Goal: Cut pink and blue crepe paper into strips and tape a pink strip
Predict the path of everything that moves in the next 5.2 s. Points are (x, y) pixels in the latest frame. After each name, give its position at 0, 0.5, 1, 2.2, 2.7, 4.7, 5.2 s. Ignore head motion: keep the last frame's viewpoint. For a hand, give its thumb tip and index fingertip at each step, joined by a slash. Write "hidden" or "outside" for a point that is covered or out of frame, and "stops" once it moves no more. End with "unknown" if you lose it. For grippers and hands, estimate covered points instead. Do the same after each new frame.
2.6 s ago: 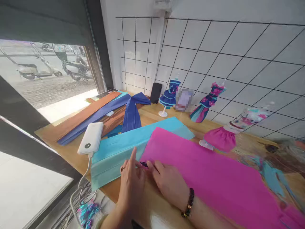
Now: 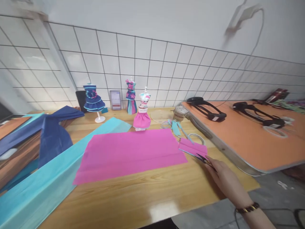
large pink crepe paper sheet: (131, 153) (131, 153) (131, 153) (133, 151) (138, 153) (133, 144) (133, 144)
light blue crepe paper sheet: (52, 175) (52, 175) (52, 175) (52, 175) (52, 175) (149, 164) (143, 185)
black and yellow scissors: (206, 161) (213, 158) (216, 162) stops
right hand: (207, 166)/(205, 159) (215, 163)/(212, 160) unknown

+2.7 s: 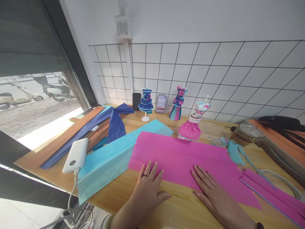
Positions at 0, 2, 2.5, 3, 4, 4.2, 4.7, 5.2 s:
large pink crepe paper sheet: (183, 163) (181, 152) stops
light blue crepe paper sheet: (117, 155) (206, 184) (186, 201) (183, 203) (174, 195) stops
bunch of light blue paper scraps: (234, 152) (234, 152) (234, 152) (234, 152) (234, 149) (231, 146) (226, 137) (224, 139)
left hand: (169, 192)/(162, 168) (172, 211)/(181, 209) (174, 218)/(180, 213) (179, 228)/(178, 201) (169, 213)/(172, 189) (167, 212)/(170, 188) stops

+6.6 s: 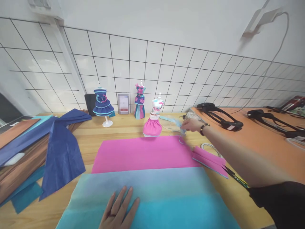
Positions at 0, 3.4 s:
left hand: (137, 226)/(139, 199) (116, 209)/(127, 186)
right hand: (181, 121)/(182, 120) outside

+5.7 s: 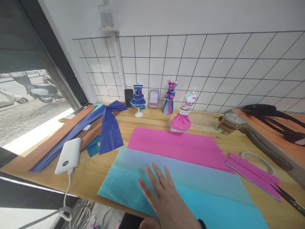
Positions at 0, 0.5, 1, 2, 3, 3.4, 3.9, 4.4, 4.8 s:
light blue crepe paper sheet: (181, 184) (181, 184) (173, 188) (171, 185) (169, 199) (171, 201) (171, 198) stops
right hand: (142, 226)/(138, 181) (187, 197)/(181, 171) (245, 192)/(240, 184) (223, 177)/(218, 176) (238, 217)/(230, 203) (236, 220)/(229, 206) (225, 192)/(213, 183) (225, 178)/(212, 170) (227, 172)/(216, 165)

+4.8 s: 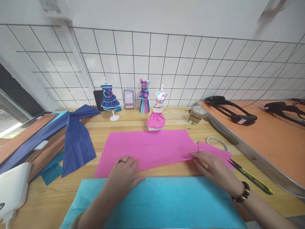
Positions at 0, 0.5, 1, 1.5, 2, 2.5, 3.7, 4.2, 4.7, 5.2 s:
small folded pink paper strip: (215, 153) (215, 153) (215, 153) (208, 150) (233, 145) hidden (233, 156) stops
left hand: (142, 176)/(139, 164) (131, 171)/(137, 171) (107, 167)/(118, 162) (103, 169)/(112, 161) (104, 170)/(111, 161) (104, 170)/(111, 161) (113, 163)/(113, 162) (106, 167)/(111, 163) (107, 159)/(107, 159) (108, 149)/(108, 152)
right hand: (197, 161)/(189, 157) (200, 164)/(190, 158) (204, 162)/(196, 160) (216, 158)/(208, 151) (244, 144)/(243, 140) unknown

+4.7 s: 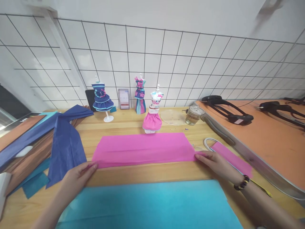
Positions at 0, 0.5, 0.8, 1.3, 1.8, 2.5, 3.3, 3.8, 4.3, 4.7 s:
left hand: (98, 166)/(99, 165) (100, 154)/(100, 158) (100, 154)/(100, 156) (100, 154)/(99, 155) (101, 153)/(96, 147) (100, 154)/(92, 147) (97, 156)/(94, 150) (95, 156)/(93, 150) (92, 160)/(96, 151) (153, 182)/(149, 159)
right hand: (197, 156)/(192, 160) (193, 150)/(194, 157) (192, 150)/(192, 154) (191, 150)/(192, 154) (191, 150)/(191, 149) (192, 151)/(192, 148) (193, 150)/(194, 144) (193, 150)/(195, 143) (192, 152)/(191, 146) (192, 152)/(191, 147)

